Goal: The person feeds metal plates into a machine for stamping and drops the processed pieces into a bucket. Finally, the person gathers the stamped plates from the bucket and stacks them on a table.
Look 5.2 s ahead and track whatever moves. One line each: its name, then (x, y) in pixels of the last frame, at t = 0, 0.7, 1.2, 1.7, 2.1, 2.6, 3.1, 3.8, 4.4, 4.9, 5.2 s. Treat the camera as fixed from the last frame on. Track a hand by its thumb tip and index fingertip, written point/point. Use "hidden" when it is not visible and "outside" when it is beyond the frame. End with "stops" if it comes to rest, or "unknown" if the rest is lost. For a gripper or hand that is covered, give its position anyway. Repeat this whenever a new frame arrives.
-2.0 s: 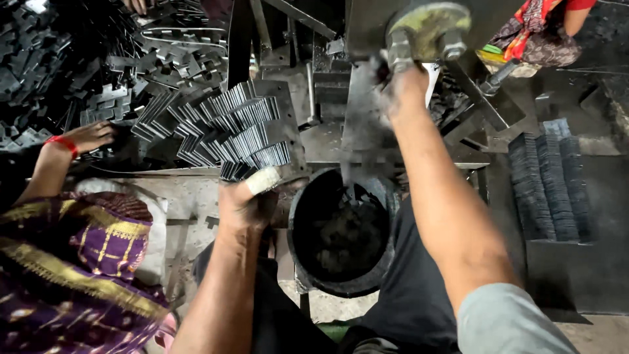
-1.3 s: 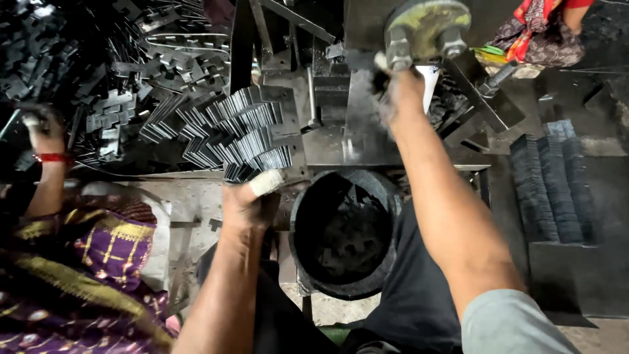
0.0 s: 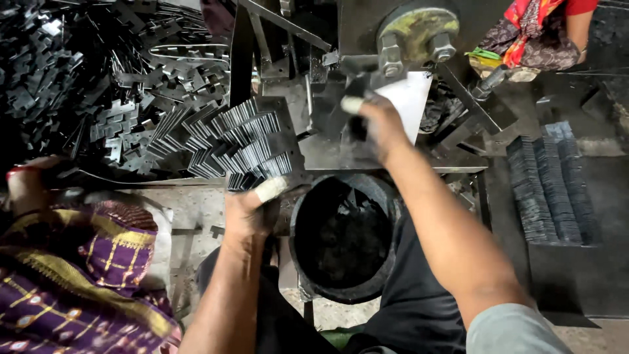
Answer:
right hand: (346, 105)/(338, 96) (331, 121)/(323, 109) (341, 92)/(330, 92) (383, 72)/(380, 68) (317, 140)/(312, 133) (360, 79)/(355, 81) (378, 73)/(378, 69) (370, 81)/(369, 75) (331, 115)/(329, 106) (330, 100)/(320, 101) (354, 90)/(354, 86)

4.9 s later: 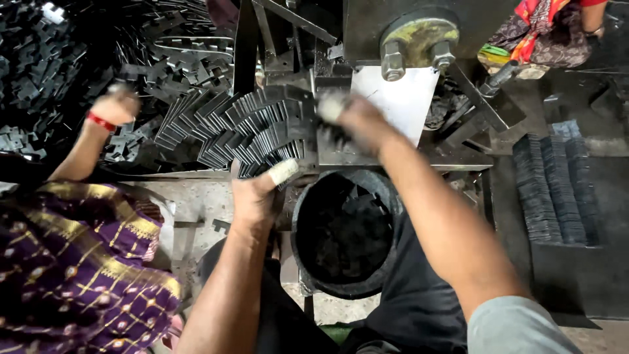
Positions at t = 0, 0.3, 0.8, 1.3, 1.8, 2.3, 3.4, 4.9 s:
left hand: (289, 170)/(277, 138) (289, 176)/(268, 132) (289, 168)/(277, 138) (288, 176)/(272, 142) (281, 178)/(271, 148) (294, 169)/(280, 140) (281, 179)/(264, 144) (282, 173)/(259, 149)
right hand: (339, 93)/(329, 94) (364, 83)/(364, 79) (323, 117)/(314, 114) (389, 56)/(385, 57) (372, 79)/(373, 70) (326, 117)/(317, 110) (385, 61)/(388, 60) (390, 56)/(388, 58)

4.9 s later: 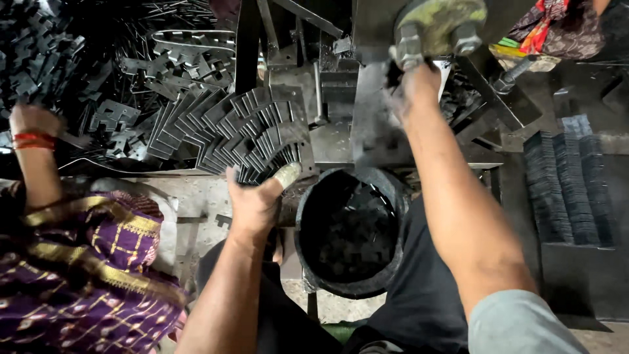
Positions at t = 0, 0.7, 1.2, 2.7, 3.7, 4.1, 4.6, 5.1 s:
left hand: (283, 175)/(260, 150) (284, 172)/(264, 145) (289, 166)/(271, 138) (284, 170)/(261, 150) (281, 163)/(261, 148) (276, 171)/(253, 148) (287, 164)/(266, 151) (285, 171)/(272, 155)
right hand: (395, 53)/(393, 55) (386, 65)/(386, 63) (331, 118)/(325, 108) (335, 116)/(331, 106) (386, 61)/(386, 55) (322, 124)/(315, 110) (377, 63)/(366, 65) (380, 65)/(379, 62)

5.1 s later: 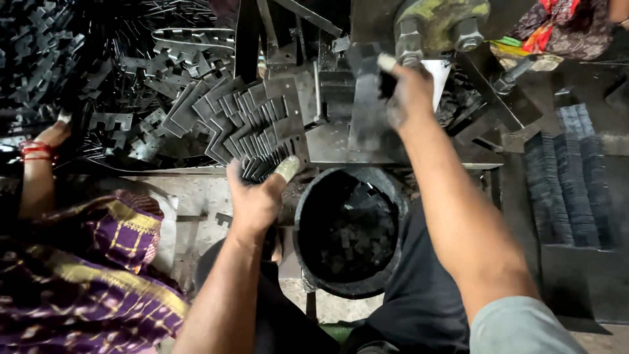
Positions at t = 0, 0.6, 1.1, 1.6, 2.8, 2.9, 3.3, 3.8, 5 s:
stack of notched metal plates: (241, 124) (242, 122) (240, 116) (239, 125) (238, 133) (237, 132) (239, 128) (240, 129) (228, 120)
notched metal plate: hidden hidden hidden hidden (343, 115) (368, 88) hidden hidden hidden
left hand: (286, 169)/(273, 153) (285, 165)/(265, 148) (291, 162)/(273, 144) (288, 173)/(280, 156) (286, 172)/(277, 153) (288, 174)/(281, 158) (285, 174)/(278, 152) (283, 175)/(265, 152) (280, 156)/(274, 147)
right hand: (381, 62)/(380, 60) (351, 91)/(349, 87) (338, 92)/(332, 86) (405, 47)/(403, 48) (339, 117)/(332, 105) (366, 88)/(364, 82) (343, 93)/(337, 91) (400, 55)/(397, 55) (333, 108)/(328, 93)

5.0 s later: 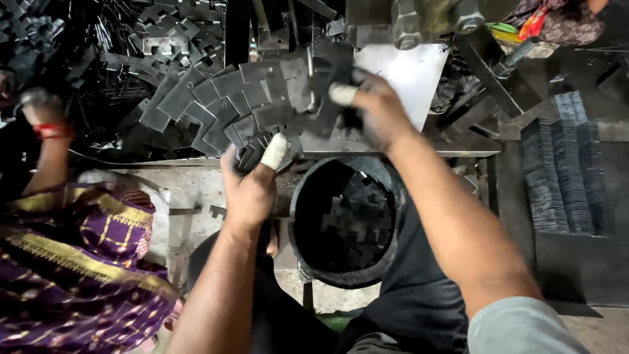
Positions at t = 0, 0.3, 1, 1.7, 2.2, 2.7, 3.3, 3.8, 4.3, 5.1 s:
stack of notched metal plates: (228, 108) (229, 109) (231, 108) (227, 108) (219, 99) (237, 102) (257, 94) hidden hidden hidden
stack of notched metal plates: (565, 204) (565, 204) (565, 204) (565, 204) (565, 204) (565, 204) (565, 204) (565, 204) (565, 204) (590, 188)
left hand: (282, 146)/(275, 137) (285, 143)/(278, 143) (273, 142)/(270, 134) (276, 135)/(275, 131) (253, 124)/(268, 116) (269, 124)/(265, 102) (285, 131)/(283, 124) (296, 137)/(280, 96) (332, 159)/(332, 118) (329, 173)/(350, 133)
right hand: (335, 96)/(330, 80) (404, 37)/(399, 37) (399, 46)/(391, 43) (387, 46)/(387, 47) (327, 107)/(319, 90) (353, 63)/(339, 65) (402, 37)/(394, 34) (360, 72)/(361, 65) (407, 76)/(404, 72) (544, 196)/(584, 188)

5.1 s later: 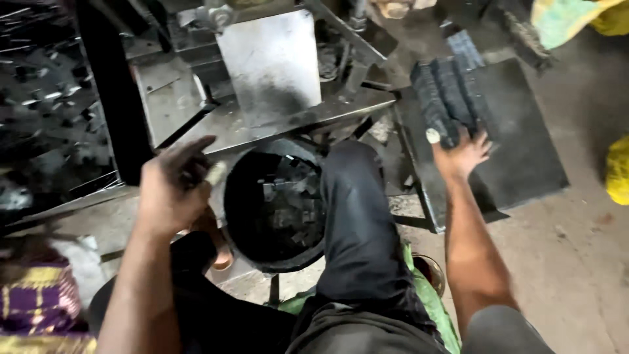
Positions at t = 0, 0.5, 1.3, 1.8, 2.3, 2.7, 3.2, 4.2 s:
stack of notched metal plates: (454, 123) (457, 137) (503, 148) (354, 255) outside outside outside (8, 165)
left hand: (202, 183)/(208, 138) (222, 190)/(214, 159) (273, 171)/(267, 145) (332, 320)/(293, 199) (171, 230)/(161, 195) (103, 208)/(97, 162) (101, 213)/(87, 189) (133, 199)/(101, 163)
right hand: (432, 140)/(458, 123) (430, 139)/(455, 129) (482, 134)/(521, 126) (304, 272)/(301, 274) outside (161, 147)/(147, 131) (220, 52)/(223, 46) (207, 51)/(202, 60)

